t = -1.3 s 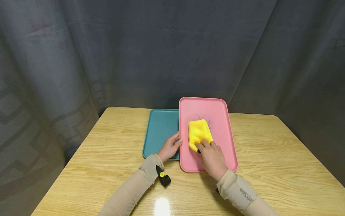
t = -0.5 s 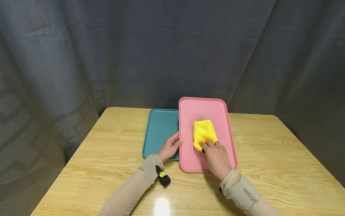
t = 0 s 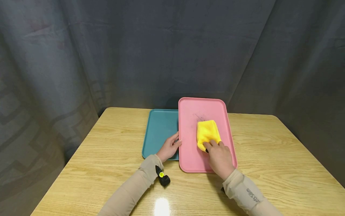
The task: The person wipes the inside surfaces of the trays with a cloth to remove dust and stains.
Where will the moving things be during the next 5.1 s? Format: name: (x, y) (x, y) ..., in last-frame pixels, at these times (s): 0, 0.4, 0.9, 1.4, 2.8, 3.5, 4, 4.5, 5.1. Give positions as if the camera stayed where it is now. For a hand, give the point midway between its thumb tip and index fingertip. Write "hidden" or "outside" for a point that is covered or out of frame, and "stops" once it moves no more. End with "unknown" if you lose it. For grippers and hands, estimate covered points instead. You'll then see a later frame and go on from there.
yellow cloth: (208, 135) (211, 135) (215, 135) (218, 135) (223, 136) (221, 138) (218, 138) (214, 138) (209, 138)
right hand: (210, 150) (213, 150) (216, 149) (219, 150) (222, 150) (220, 152) (217, 152) (214, 154) (210, 154)

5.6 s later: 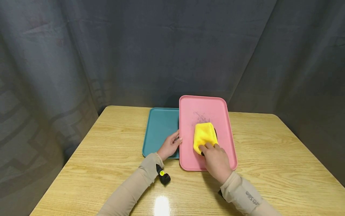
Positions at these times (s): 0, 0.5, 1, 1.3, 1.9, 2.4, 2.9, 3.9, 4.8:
yellow cloth: (205, 138) (202, 138) (198, 139) (196, 139) (194, 140) (193, 141) (193, 143) (198, 144) (205, 144)
right hand: (205, 153) (202, 154) (198, 155) (196, 155) (194, 156) (192, 157) (193, 160) (198, 159) (205, 158)

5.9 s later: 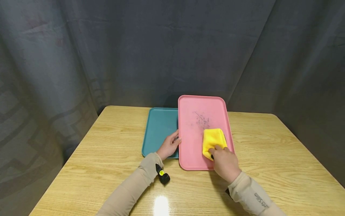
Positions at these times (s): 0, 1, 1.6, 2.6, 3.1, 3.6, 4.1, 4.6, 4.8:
yellow cloth: (215, 143) (223, 144) (225, 145) (224, 148) (221, 147) (214, 146) (207, 145) (201, 145) (198, 146)
right hand: (215, 157) (223, 156) (225, 158) (222, 161) (220, 161) (213, 160) (207, 160) (200, 160) (197, 161)

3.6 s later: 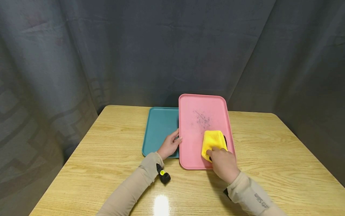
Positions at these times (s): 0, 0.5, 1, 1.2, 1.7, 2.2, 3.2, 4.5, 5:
yellow cloth: (215, 145) (207, 144) (201, 144) (199, 145) (195, 147) (194, 149) (194, 153) (200, 153) (204, 153)
right hand: (214, 160) (207, 159) (200, 159) (198, 160) (194, 162) (193, 164) (194, 168) (201, 170) (205, 169)

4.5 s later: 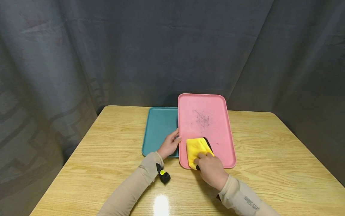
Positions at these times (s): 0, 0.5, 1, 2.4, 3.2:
yellow cloth: (199, 152) (204, 152) (210, 152) (225, 151) hidden
right hand: (200, 169) (204, 169) (210, 168) (224, 167) unknown

